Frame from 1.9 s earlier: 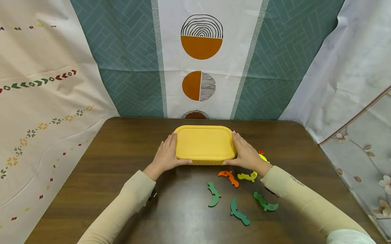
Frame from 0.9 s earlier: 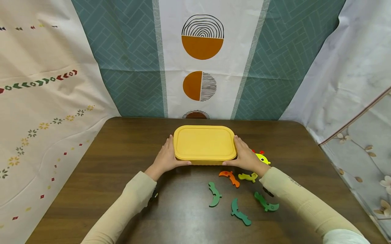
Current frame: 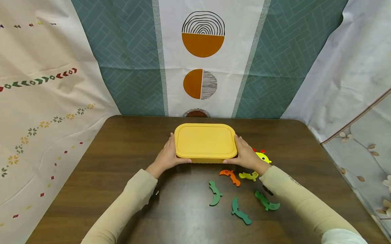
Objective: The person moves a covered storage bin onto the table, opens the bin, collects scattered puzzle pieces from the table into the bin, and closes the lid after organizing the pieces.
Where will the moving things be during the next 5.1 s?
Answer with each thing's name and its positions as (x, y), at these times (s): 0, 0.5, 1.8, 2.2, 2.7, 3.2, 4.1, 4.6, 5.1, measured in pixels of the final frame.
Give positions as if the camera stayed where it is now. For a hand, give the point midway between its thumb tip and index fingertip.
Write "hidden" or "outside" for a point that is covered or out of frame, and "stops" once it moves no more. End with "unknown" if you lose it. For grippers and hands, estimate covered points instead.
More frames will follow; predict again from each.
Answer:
yellow plastic bin lid: hidden hidden (205, 137) (204, 137) (203, 137) (203, 139) (200, 145) (197, 149) (195, 152)

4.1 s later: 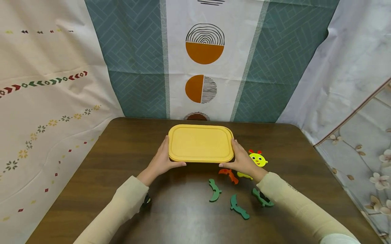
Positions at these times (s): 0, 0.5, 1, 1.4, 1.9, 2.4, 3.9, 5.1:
yellow plastic bin lid: (201, 143) (198, 146) (197, 149) (193, 154) (186, 157) (179, 162) (166, 181) (166, 187)
left hand: (175, 148) (172, 152) (169, 155) unknown
right hand: (224, 151) (222, 155) (223, 159) (223, 162) (220, 165) (216, 169) (202, 186) (194, 192)

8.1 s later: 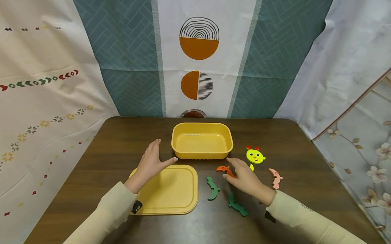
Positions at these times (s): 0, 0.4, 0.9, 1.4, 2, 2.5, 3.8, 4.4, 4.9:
left hand: (166, 149) (168, 145) (171, 142) (175, 141) (177, 140) stops
right hand: (224, 168) (228, 165) (233, 160) (239, 156) (246, 154) (250, 156) stops

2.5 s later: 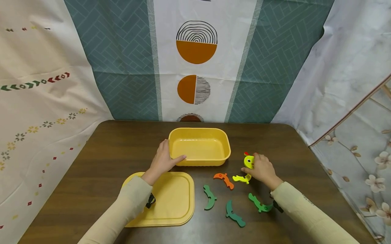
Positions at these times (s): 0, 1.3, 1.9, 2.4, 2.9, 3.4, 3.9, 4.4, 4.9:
round yellow face puzzle piece with red antennae: (251, 161) (252, 160) (251, 159) (250, 160) (250, 159) (251, 153) (246, 148) (238, 145) (229, 144)
right hand: (248, 162) (250, 164) (250, 164) (250, 164) (250, 164) (251, 158) (246, 152) (237, 149) (229, 149)

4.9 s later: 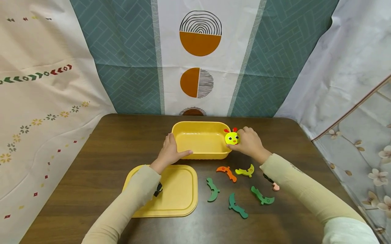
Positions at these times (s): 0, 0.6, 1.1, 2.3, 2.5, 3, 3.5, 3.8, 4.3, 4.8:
round yellow face puzzle piece with red antennae: (232, 138) (223, 139) (214, 140) (199, 140) (199, 141) (197, 142) (195, 144) (194, 145) stops
right hand: (232, 143) (222, 143) (213, 143) (199, 144) (199, 145) (197, 145) (194, 147) stops

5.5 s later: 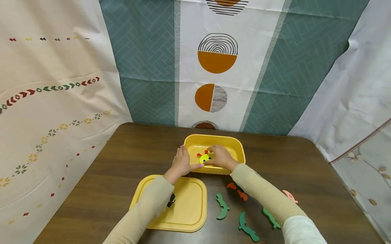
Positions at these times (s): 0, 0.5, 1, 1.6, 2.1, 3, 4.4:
right hand: (203, 158) (212, 150) (221, 152) (232, 156) (240, 158) (249, 179) (252, 191)

